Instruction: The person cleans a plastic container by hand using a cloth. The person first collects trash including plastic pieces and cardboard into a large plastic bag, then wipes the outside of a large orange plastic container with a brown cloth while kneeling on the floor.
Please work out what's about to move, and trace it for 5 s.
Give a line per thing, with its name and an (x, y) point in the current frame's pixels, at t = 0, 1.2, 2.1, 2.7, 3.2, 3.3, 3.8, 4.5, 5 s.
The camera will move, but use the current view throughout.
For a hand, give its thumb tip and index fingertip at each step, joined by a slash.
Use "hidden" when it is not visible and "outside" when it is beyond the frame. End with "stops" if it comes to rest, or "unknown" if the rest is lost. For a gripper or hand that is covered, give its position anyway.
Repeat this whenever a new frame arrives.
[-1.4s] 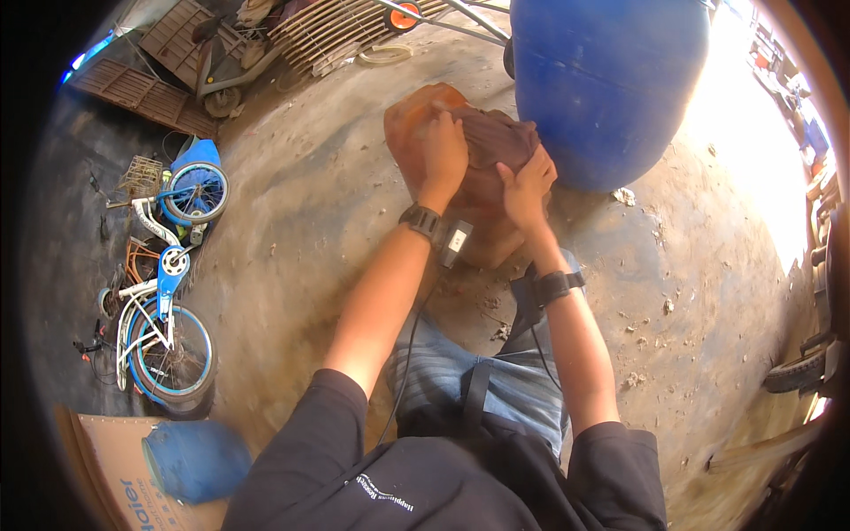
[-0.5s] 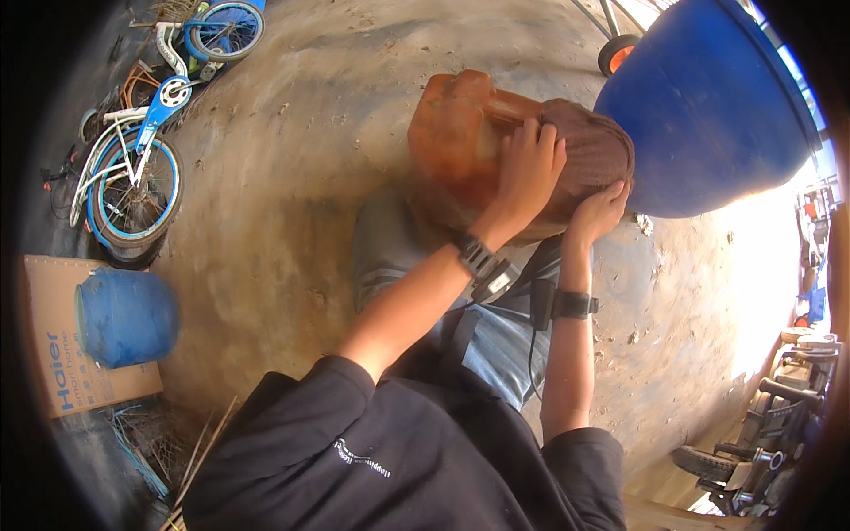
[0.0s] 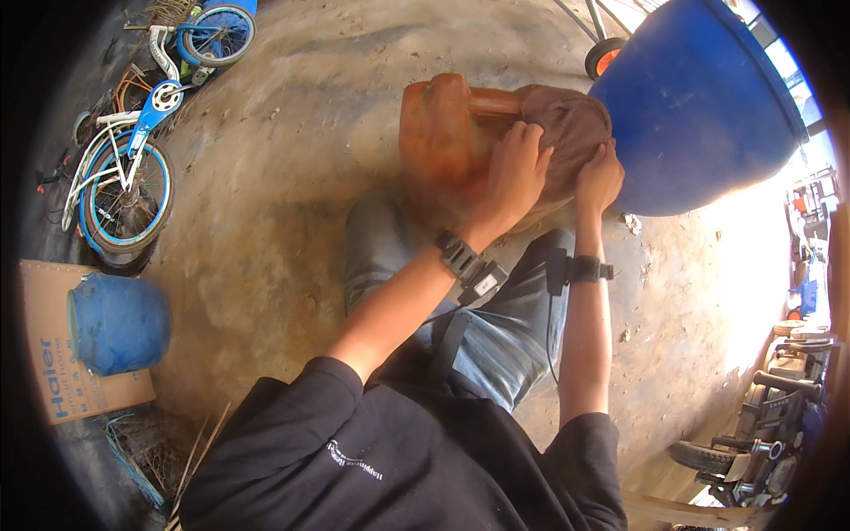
orange plastic jerrycan: (491, 153) (498, 133) (498, 133) (503, 137) (500, 143) stops
brown cloth: (568, 133) (490, 165) (483, 164) (481, 197) (499, 187) (499, 177) (485, 190) (482, 163) (464, 165)
left hand: (549, 150)/(539, 139) (414, 100)/(426, 73) (413, 115)/(430, 83) (409, 116)/(428, 87) (406, 120)/(426, 90) (407, 122)/(427, 92) stops
right hand: (600, 146)/(609, 141) (456, 133)/(468, 126) (455, 141)/(472, 126) (464, 179)/(469, 167) (478, 188)/(487, 183) (472, 173)/(484, 170) (467, 180)/(474, 171) (465, 139)/(469, 131) (450, 147)/(462, 122)

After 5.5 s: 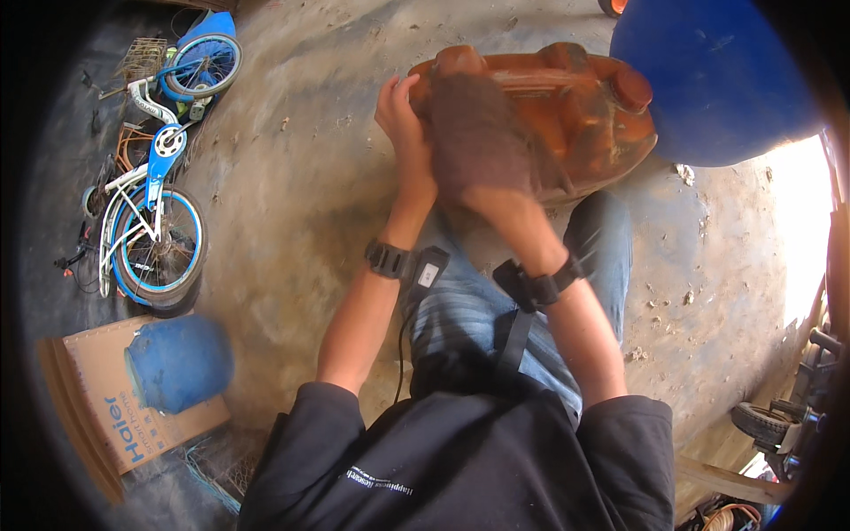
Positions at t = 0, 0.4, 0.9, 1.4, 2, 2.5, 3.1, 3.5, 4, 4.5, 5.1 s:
brown cloth: (478, 139) (488, 159) (492, 103) (509, 173) (492, 140) (493, 131) (494, 127) (492, 129) (506, 120) (529, 163) (599, 189)
left hand: (421, 120)/(418, 79) (415, 118)/(413, 75) (422, 121)/(411, 77) (411, 118)/(401, 76) (412, 119)/(402, 80) (403, 108)/(385, 85) (423, 79)/(419, 66) (443, 86)/(440, 56) (435, 84)/(428, 60) (423, 88)/(413, 78) (549, 60)/(542, 48)
right hand: (445, 126)/(453, 110) (459, 145)/(459, 130) (474, 143)/(478, 129) (480, 152)/(497, 145) (446, 144)/(449, 125) (463, 129)/(472, 119) (465, 149)/(468, 134) (463, 129)/(462, 115) (478, 116)/(479, 106) (530, 216)/(530, 192) (611, 200)/(610, 198)

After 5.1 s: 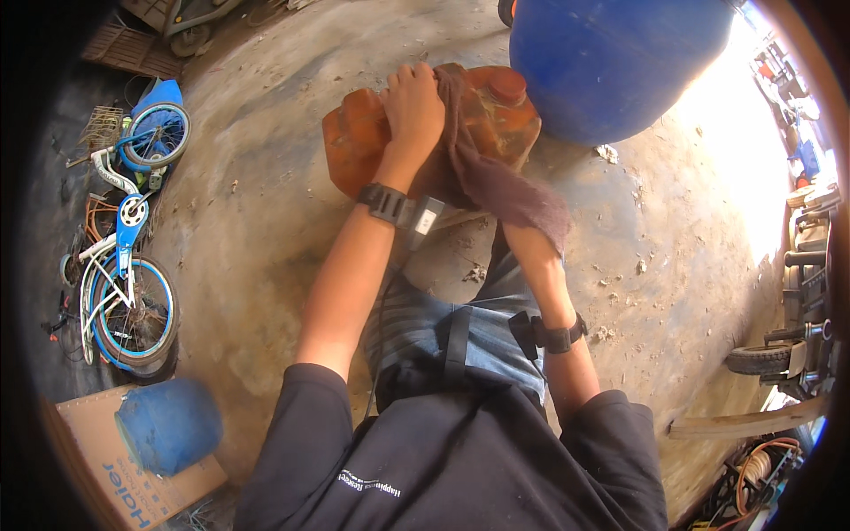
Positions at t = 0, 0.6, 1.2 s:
orange plastic jerrycan: (436, 139) (440, 154) (437, 164)
brown cloth: (498, 179) (495, 111) (504, 143)
left hand: (437, 83)/(429, 75) (458, 107)/(443, 95) (461, 118)/(446, 111)
right hand: (504, 184)/(507, 183) (476, 106)/(473, 107) (484, 156)/(480, 145)

